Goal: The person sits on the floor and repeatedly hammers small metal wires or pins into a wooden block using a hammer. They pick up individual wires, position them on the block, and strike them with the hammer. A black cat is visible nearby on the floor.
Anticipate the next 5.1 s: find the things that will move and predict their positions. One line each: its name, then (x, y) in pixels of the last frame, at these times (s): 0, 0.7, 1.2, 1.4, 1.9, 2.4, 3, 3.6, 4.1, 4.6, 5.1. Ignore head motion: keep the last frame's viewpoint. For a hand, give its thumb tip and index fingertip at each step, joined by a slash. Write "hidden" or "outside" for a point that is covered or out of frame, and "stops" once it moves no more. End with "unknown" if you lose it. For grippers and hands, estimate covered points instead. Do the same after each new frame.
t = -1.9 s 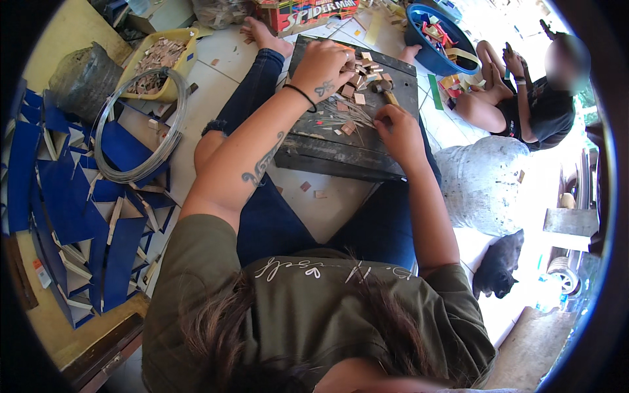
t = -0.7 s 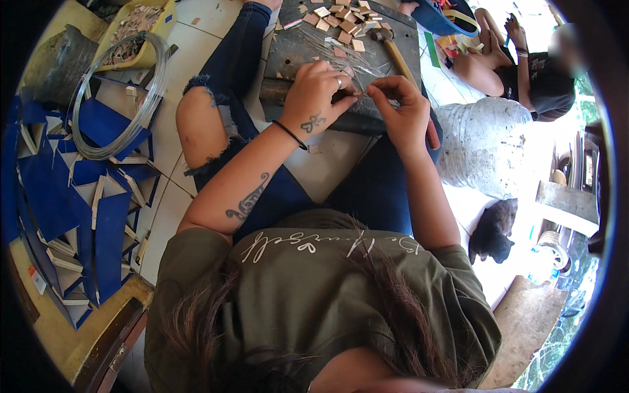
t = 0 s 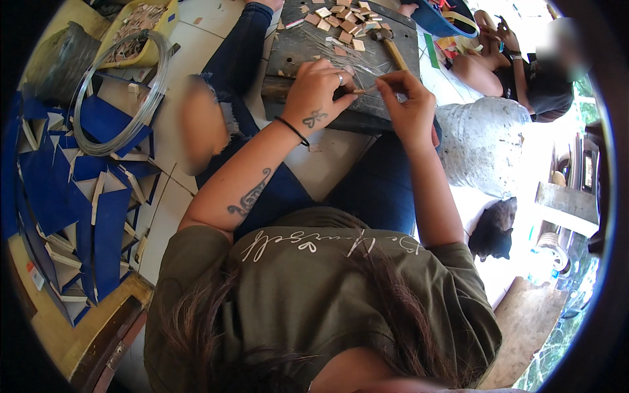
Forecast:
wooden-handled hammer: (402, 65) (402, 65) (402, 65) (402, 65) (402, 65) (424, 95) (420, 146) (433, 132) (434, 107) (410, 73) (407, 70)
small square wooden block: (357, 91) (359, 92) (359, 92) (358, 92) (359, 86) (356, 88) (354, 87) (354, 88) (353, 87) outside hidden
short metal wire pin: (371, 88) (384, 83) (369, 90) (366, 90) (366, 86) (363, 88) (363, 87) (362, 87) (362, 87) hidden hidden
left hand: (354, 97)/(350, 90) (354, 96)/(352, 89) (354, 97)/(351, 90) (355, 97)/(352, 89) (365, 91)/(359, 86) (365, 90)/(361, 88) (362, 90)/(358, 88) (360, 90)/(357, 87) (363, 89)/(359, 87) outside (260, 16)/(256, 5)
right hand: (379, 84)/(384, 81) (392, 85)/(392, 83) (372, 88)/(375, 86) (371, 89)/(374, 86) (392, 85)/(403, 72) (428, 136)/(426, 114) (427, 181)/(433, 148) (427, 177)/(434, 146) (432, 149)/(439, 121) (415, 96)/(429, 73) (373, 76)/(378, 67)

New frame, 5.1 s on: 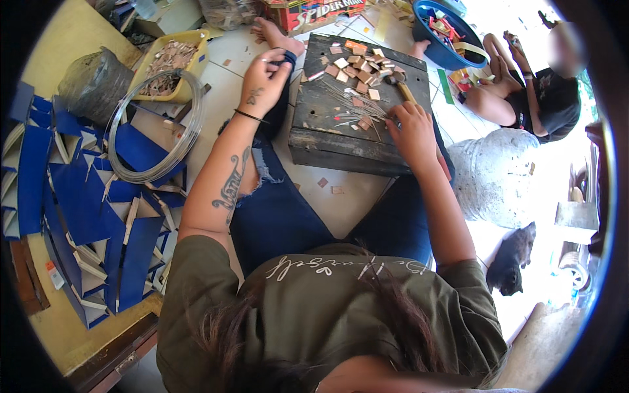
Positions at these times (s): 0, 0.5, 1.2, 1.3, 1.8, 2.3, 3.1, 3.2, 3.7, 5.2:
wooden-handled hammer: (409, 98) (409, 98) (409, 98) (409, 98) (409, 98) (409, 98) (432, 165) (435, 172) (421, 177) (416, 128)
small square wooden block: hidden hidden (374, 141) (374, 141) (375, 141) (376, 135) (374, 135) (374, 135) (374, 136) (383, 155)
short metal wire pin: hidden (397, 110) (383, 141) (384, 140) (382, 139) (381, 133) (381, 136) (381, 136) (380, 137) (389, 150)
left hand: (285, 66)/(280, 55) (360, 80)/(368, 68) (373, 146)/(371, 138) (374, 146)/(370, 138) (374, 145)/(369, 138) (379, 141)/(375, 136) (381, 139)/(376, 137) (380, 139)/(376, 138) (380, 139)/(374, 139) (382, 156)/(378, 178)
right hand: (389, 122)/(393, 113) (401, 113)/(402, 112) (389, 135)/(390, 133) (387, 135)/(390, 133) (386, 137)/(388, 133) (384, 136)/(387, 131) (444, 208)/(444, 181) (444, 217)/(446, 188) (435, 219)/(436, 189) (398, 140)/(389, 151)

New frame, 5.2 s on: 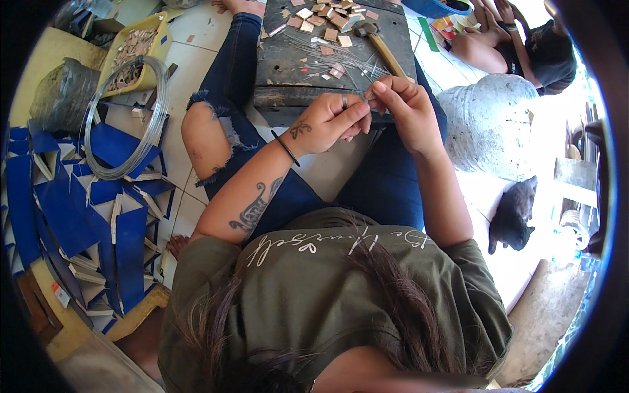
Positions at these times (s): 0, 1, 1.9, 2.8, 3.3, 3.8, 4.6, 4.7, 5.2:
wooden-handled hammer: (395, 68) (395, 68) (408, 96) (408, 116) (408, 115) (415, 74) (395, 52) stops
small square wooden block: (362, 104) (347, 90) (346, 83) (346, 82) (347, 81) (343, 78) hidden hidden hidden
short metal wire pin: (368, 97) (356, 84) (353, 82) (352, 81) (353, 80) (350, 77) hidden hidden hidden
left hand: (361, 105)/(359, 130) (352, 96)/(348, 90) (353, 84)/(347, 84) (353, 82)/(347, 83) (352, 83)/(346, 84) (351, 78)/(346, 78) (175, 43)/(160, 40) (204, 34)/(189, 24) (322, 11)/outside
right hand: (376, 85)/(367, 98) (362, 79)/(369, 77) (427, 134)/(423, 107) (438, 161)/(437, 127) (433, 162)/(427, 131) (431, 111)/(431, 85) (368, 80)/(370, 57) (364, 72)/(365, 58) (375, 62)/(377, 60)

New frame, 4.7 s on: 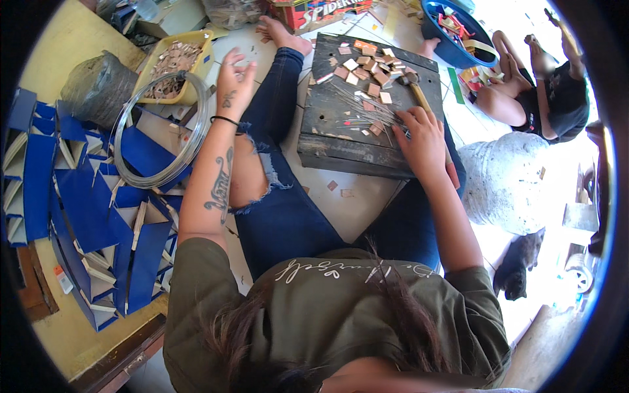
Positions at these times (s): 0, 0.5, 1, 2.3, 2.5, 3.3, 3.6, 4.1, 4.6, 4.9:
small square wooden block: hidden hidden (375, 74) (386, 143) (386, 143) (387, 142) (388, 139) hidden hidden hidden
short metal wire pin: hidden (403, 118) (403, 124) (395, 140) (394, 139) (392, 139) (393, 136) (430, 141) (434, 174) (436, 183)
left hand: (250, 65)/(236, 50) (365, 62)/(371, 47) (377, 82)/(376, 72) (388, 148)/(384, 141) (387, 148)/(383, 140) (388, 147)/(384, 141) (392, 147)/(386, 134) (389, 197)/(390, 190) (369, 208)/(370, 205) (373, 204)/(374, 201)
right hand: (397, 128)/(400, 114) (409, 120)/(411, 118) (410, 125)/(411, 122) (400, 137)/(404, 133) (400, 137)/(404, 132) (397, 137)/(401, 131) (397, 139)/(400, 135) (440, 138)/(435, 134) (438, 173)/(435, 161) (440, 185)/(437, 173)

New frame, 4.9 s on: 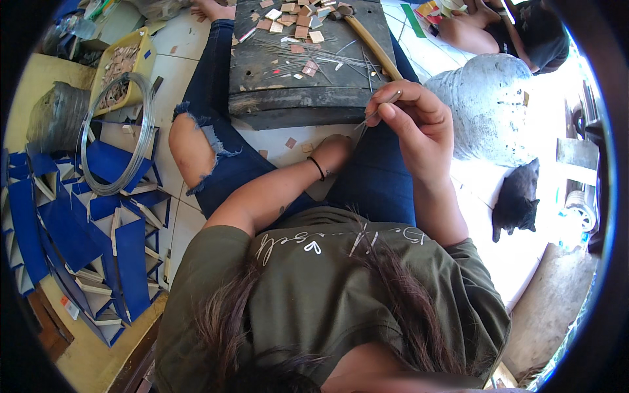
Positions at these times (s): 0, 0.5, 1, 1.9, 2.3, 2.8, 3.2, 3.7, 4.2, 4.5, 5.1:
wooden-handled hammer: (383, 59) (383, 59) (383, 59) (383, 59) (383, 59) (383, 59) (384, 51) (396, 100) (388, 109) (396, 100) (378, 102)
small square wooden block: hidden (349, 143) (322, 87) (324, 86) (324, 86) (325, 77) stops
short metal wire pin: (377, 109) (383, 94) (347, 85) (329, 80) (325, 81) (332, 73) (331, 78) stops
left hand: (343, 155)/(344, 152) (349, 146)/(350, 139) (326, 92)/(323, 81) (328, 92)/(320, 83) (326, 91)/(319, 83) (329, 81)/(325, 78) (330, 82)/(325, 79) (328, 81)/(324, 80) (328, 82)/(322, 81) (328, 83)/(323, 81) (328, 79)/(324, 75)
right hand: (383, 110)/(376, 96) (393, 88)/(390, 77) (358, 80)/(358, 71) (334, 77)/(336, 69) (330, 79)/(330, 71) (340, 76)/(345, 59) (401, 74)/(402, 60) (424, 160)/(417, 123) (414, 161)/(407, 126) (421, 155)/(417, 118) (412, 149)/(408, 114)

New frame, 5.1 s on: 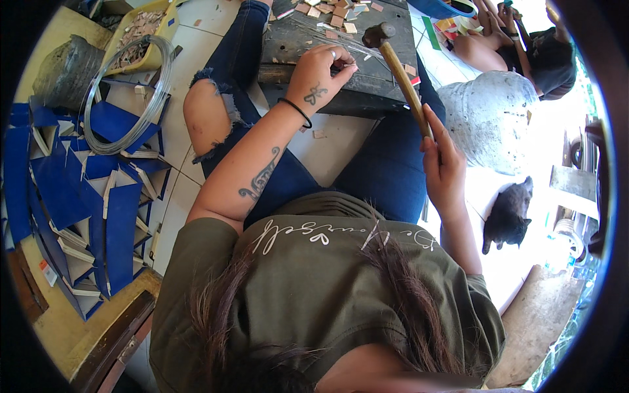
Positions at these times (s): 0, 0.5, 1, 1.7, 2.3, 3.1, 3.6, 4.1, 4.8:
wooden-handled hammer: (407, 88) (400, 71) (374, 32) stops
left hand: (355, 67)/(352, 63) (355, 73)/(349, 67) (351, 73)/(347, 64) (348, 75)/(350, 63) (160, 4)/(162, 4) (274, 8)/outside outside outside outside
right hand: (428, 139)/(428, 107) (410, 93)/(416, 76) (360, 62)/(363, 60) (358, 68)/(362, 65) (420, 73)/(420, 61) (364, 58)/(365, 50) (366, 52)/(368, 49) (366, 56)/(371, 56) (366, 62)/(373, 61)

